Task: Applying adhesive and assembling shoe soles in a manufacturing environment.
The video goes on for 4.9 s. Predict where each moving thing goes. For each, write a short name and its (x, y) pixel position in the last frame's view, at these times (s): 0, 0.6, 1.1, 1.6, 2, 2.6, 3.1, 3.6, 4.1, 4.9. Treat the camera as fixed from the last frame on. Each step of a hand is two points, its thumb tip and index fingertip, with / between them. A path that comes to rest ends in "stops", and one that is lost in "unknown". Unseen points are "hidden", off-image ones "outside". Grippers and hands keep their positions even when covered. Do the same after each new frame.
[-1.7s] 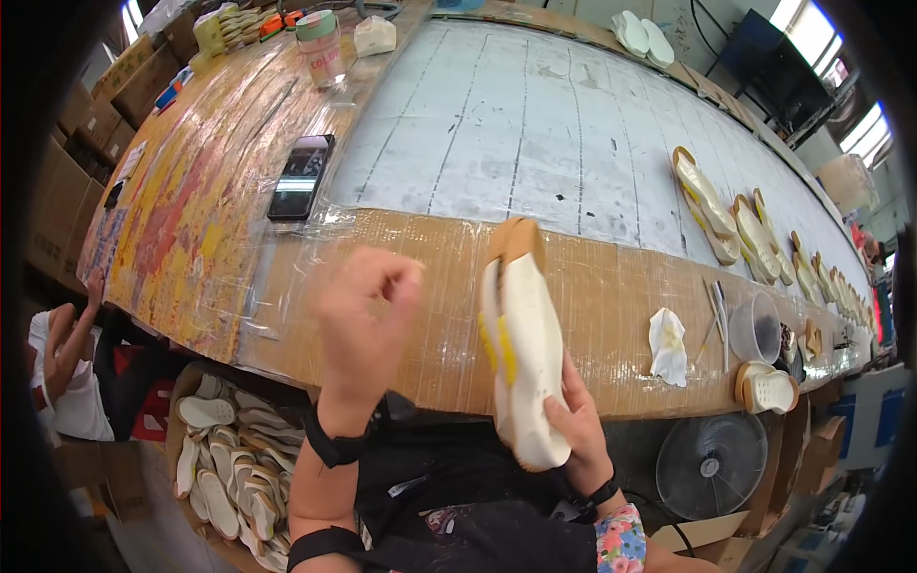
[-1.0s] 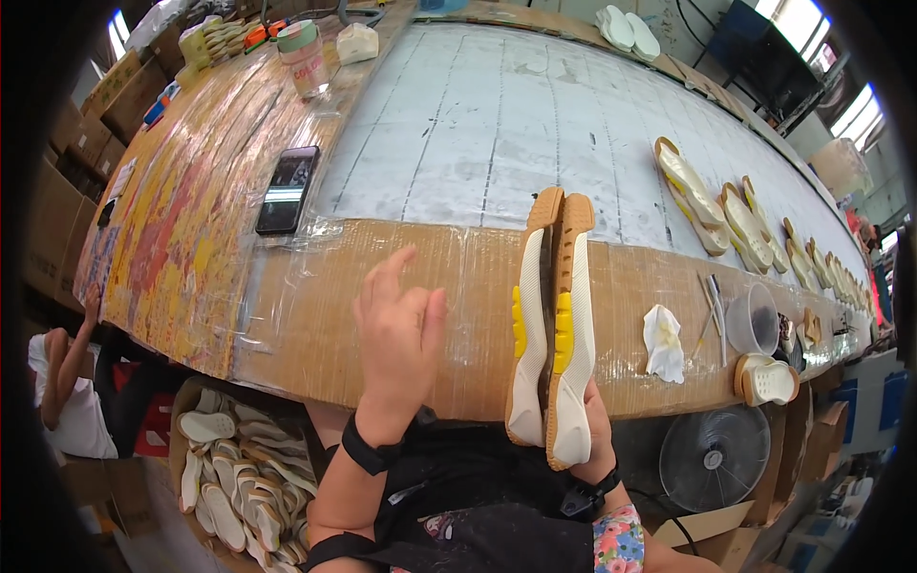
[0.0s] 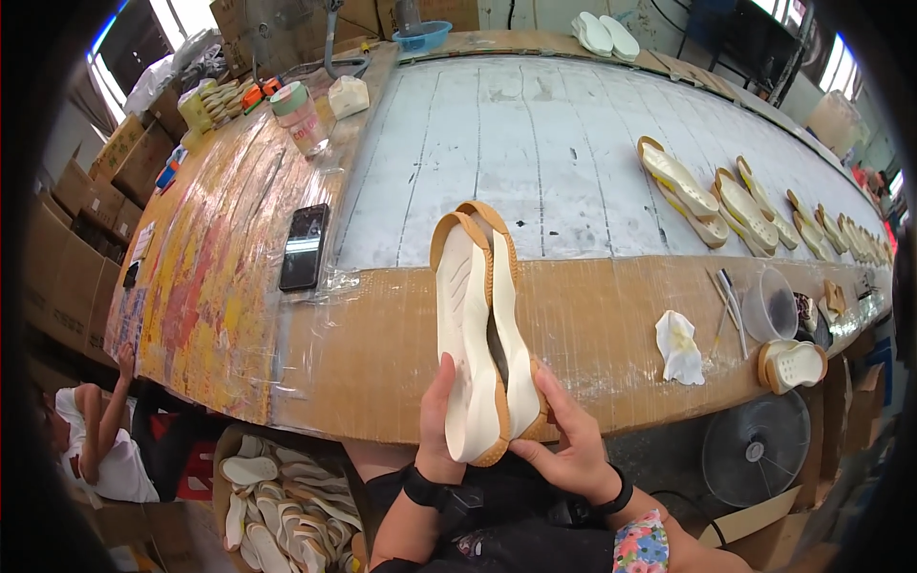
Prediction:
pair of white and tan shoe soles: (483, 337) (469, 339) (477, 340) (452, 382) (458, 388) (458, 406) (455, 390) (463, 388) (463, 373) (463, 373)
pair of white and tan shoe soles: (682, 191) (682, 191) (682, 191) (682, 191) (682, 191) (682, 191) (682, 191) (645, 196) (609, 181) (490, 310)
left hand: (442, 356)/(484, 340) (446, 359)/(464, 344) (456, 376)/(474, 360) (460, 394)/(391, 344) (450, 384)/(403, 350) (411, 395)/(404, 370) (418, 373)/(390, 343) (423, 373)/(395, 343) (416, 361)/(405, 346) (532, 424)/(453, 326)
right hand: (510, 446)/(534, 373) (504, 431)/(523, 356) (503, 366)/(509, 292) (472, 423)/(496, 328) (495, 399)/(507, 329) (467, 418)/(462, 398) (598, 227)/(592, 217) (689, 209)/(699, 207) (614, 200)/(614, 201) (562, 366)/(528, 354)

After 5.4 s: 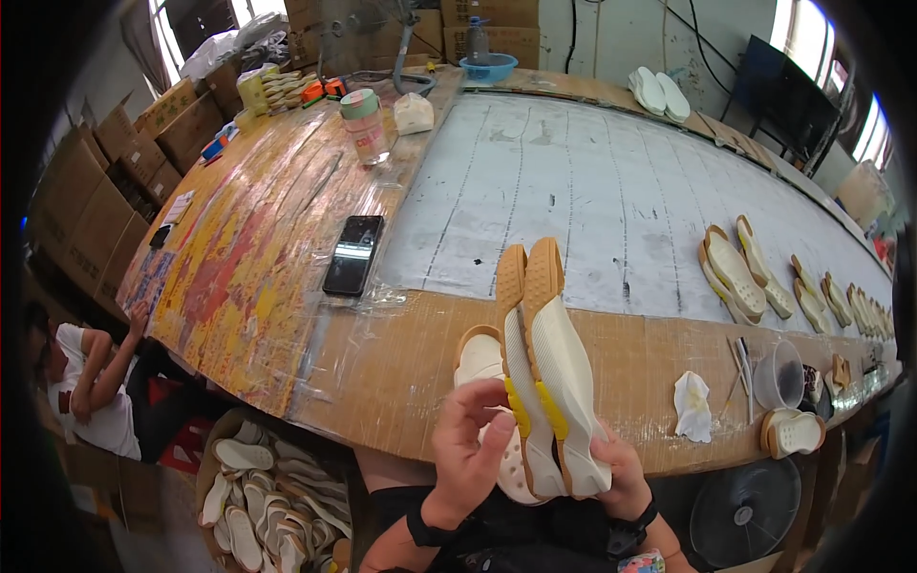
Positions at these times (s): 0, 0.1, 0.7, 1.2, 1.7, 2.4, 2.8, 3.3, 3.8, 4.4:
pair of white and tan shoe soles: (549, 372) (536, 377) (516, 385) (514, 360) (479, 423) (451, 370) (455, 367) (466, 363) stops
pair of white and tan shoe soles: (731, 274) (731, 274) (731, 274) (731, 274) (731, 274) (710, 260) (676, 249) (664, 249) (575, 363) (601, 369)
left hand: (502, 424)/(486, 379) (492, 402)/(485, 363) (478, 386)/(456, 357) (485, 407)/(474, 344) (456, 453)/(452, 421) (417, 383)/(428, 361) (425, 378)/(435, 354) (445, 372)/(431, 339) (537, 401)/(520, 348) (595, 439)/(539, 364)
right hand: (583, 435)/(557, 414) (590, 437)/(563, 413) (577, 445)/(556, 413) (523, 470)/(574, 362) (534, 481)/(545, 429) (723, 262)/(724, 268) (696, 267)/(699, 273) (655, 268)/(649, 266) (623, 425)/(592, 391) (624, 452)/(603, 402)

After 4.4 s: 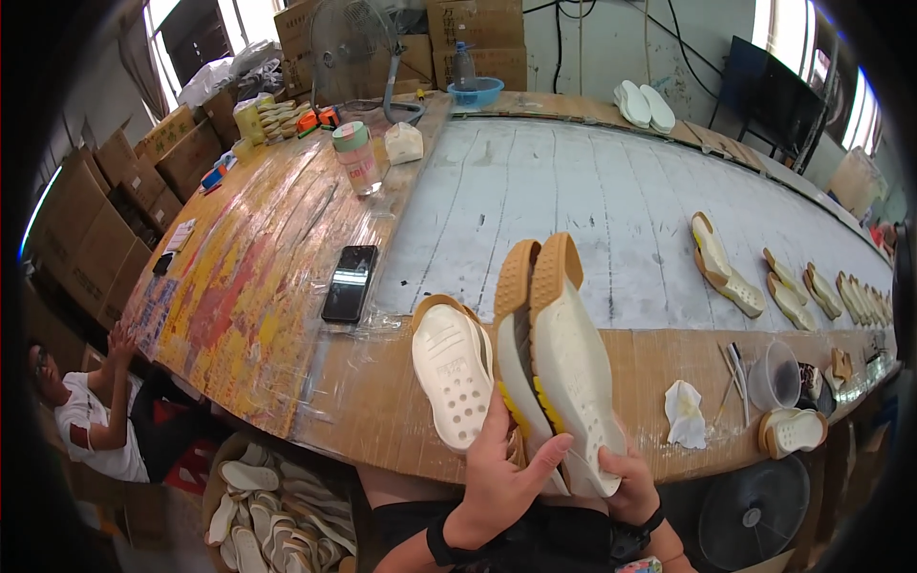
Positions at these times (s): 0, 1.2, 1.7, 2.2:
pair of white and tan shoe soles: (556, 365) (439, 378) (435, 417) (416, 384)
left hand: (569, 434)/(518, 369) (412, 410)/(427, 395) (395, 456)/(413, 428) (394, 420)/(405, 400)
right hand: (603, 450)/(587, 405) (560, 418)/(546, 380) (534, 398)/(504, 362) (512, 378)/(501, 344)

